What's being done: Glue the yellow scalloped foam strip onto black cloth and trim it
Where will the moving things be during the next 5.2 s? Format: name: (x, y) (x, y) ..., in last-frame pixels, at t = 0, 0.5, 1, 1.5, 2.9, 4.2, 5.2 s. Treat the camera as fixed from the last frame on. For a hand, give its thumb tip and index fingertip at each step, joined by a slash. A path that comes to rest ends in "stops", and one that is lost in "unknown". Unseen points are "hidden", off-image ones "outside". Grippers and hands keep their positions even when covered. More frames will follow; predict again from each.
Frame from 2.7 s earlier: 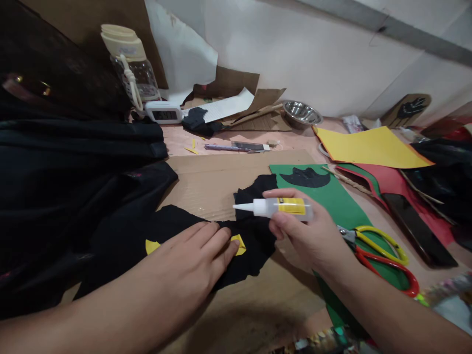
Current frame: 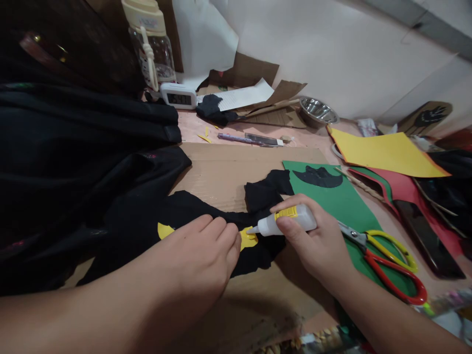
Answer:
small glue bottle with yellow label: (285, 221) (285, 223) (287, 237) (284, 234) (275, 219) (283, 211) (280, 219)
left hand: (215, 263)/(229, 258) (211, 262)/(229, 254) (208, 268)/(229, 253) (217, 265)/(230, 249) (218, 241)/(225, 240) (222, 238)/(232, 241) (223, 238)/(233, 240)
right hand: (272, 212)/(274, 216) (271, 215)/(274, 218) (255, 246)/(268, 235) (255, 234)/(264, 227) (254, 215)/(262, 218) (266, 201)/(274, 211) (257, 215)/(268, 220)

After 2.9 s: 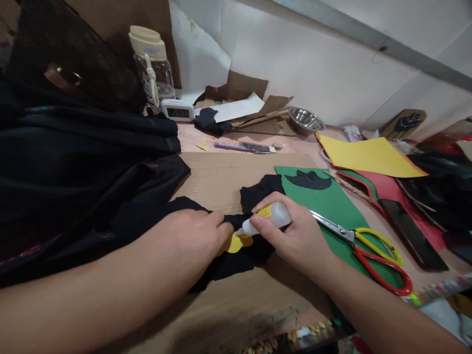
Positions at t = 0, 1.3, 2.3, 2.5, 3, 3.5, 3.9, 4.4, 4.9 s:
small glue bottle with yellow label: (267, 218) (275, 210) (272, 217) (273, 216) (274, 216) (274, 217) stops
left hand: (217, 242)/(223, 241) (220, 239)/(230, 242) (221, 240)/(231, 241) stops
right hand: (248, 215)/(256, 218) (259, 202)/(267, 211) (251, 214)/(262, 219) (252, 214)/(261, 219) (251, 211)/(262, 216) (249, 216)/(262, 219) stops

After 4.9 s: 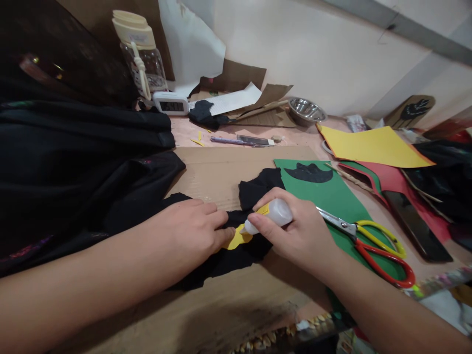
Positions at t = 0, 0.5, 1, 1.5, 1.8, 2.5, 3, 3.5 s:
small glue bottle with yellow label: (268, 215) (312, 180) (319, 132) (267, 129) (266, 128) (266, 128) (287, 127) (303, 126)
left hand: (220, 239)/(231, 237) (216, 239)/(230, 238) (208, 246)/(233, 231) (218, 244)/(249, 228) (220, 242)/(249, 227) (221, 252)/(248, 227) (222, 250)/(250, 227) (219, 248)/(254, 228)
right hand: (245, 214)/(258, 217) (296, 173)/(300, 173) (301, 132)/(301, 135) (255, 134)/(259, 132) (271, 134)/(278, 122) (273, 210)/(276, 209) (256, 126)/(260, 121) (294, 128)/(298, 125)

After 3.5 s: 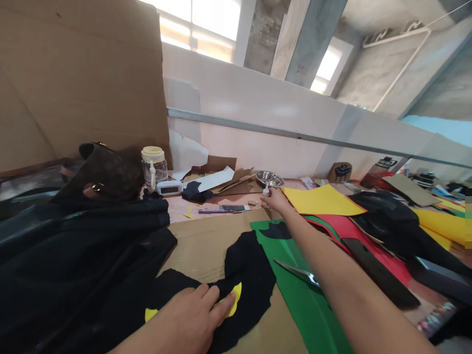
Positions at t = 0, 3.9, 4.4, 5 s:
right hand: (261, 194)/(264, 191) (268, 184)/(269, 181) (267, 184)/(269, 182) (268, 180)/(269, 177)

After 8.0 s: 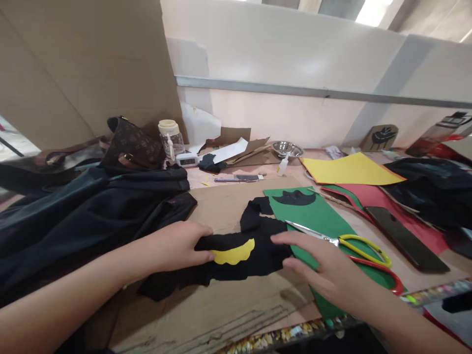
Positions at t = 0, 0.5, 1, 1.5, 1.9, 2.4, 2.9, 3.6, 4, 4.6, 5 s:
black cloth piece: (230, 258) (225, 276) (226, 244) (231, 245) (230, 224) (237, 223) (239, 218) (234, 224) (236, 225) (241, 241) (242, 244)
yellow scalloped foam strip: (234, 255) (229, 258) (232, 223) (239, 233) (238, 211) (244, 215) (245, 210) (241, 213) (244, 219) (250, 250) (254, 254)
left hand: (214, 257)/(213, 251) (250, 244)/(241, 238) (240, 230)/(235, 219) (243, 240)/(243, 220) (238, 227)/(240, 217) (240, 227)/(243, 219) (238, 234)/(239, 220) (241, 238)/(241, 229) (241, 238)/(242, 233) (236, 300)/(247, 280) (238, 301)/(248, 285)
right hand: (285, 260)/(273, 248) (251, 222)/(229, 236) (239, 190)/(241, 188) (247, 207)/(230, 218) (229, 185)/(229, 183) (237, 197)/(237, 196) unknown

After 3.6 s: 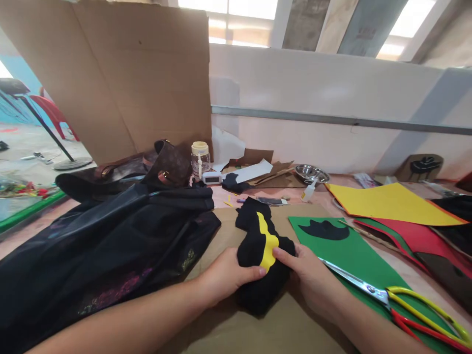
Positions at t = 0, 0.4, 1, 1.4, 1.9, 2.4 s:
black cloth piece: (263, 256) (264, 257) (272, 279) (274, 284) (266, 270) (266, 273)
yellow scalloped foam strip: (269, 244) (273, 252) (283, 292) (289, 298) (272, 256) (272, 258)
left hand: (272, 275)/(268, 261) (273, 275)/(269, 267) outside/(280, 331) outside/(282, 338) (278, 288)/(274, 275) (278, 288)/(269, 273)
right hand: (269, 248)/(262, 246) (270, 249)/(263, 243) (275, 243)/(267, 235) (284, 233)/(276, 232) (368, 258)/(350, 246) unknown

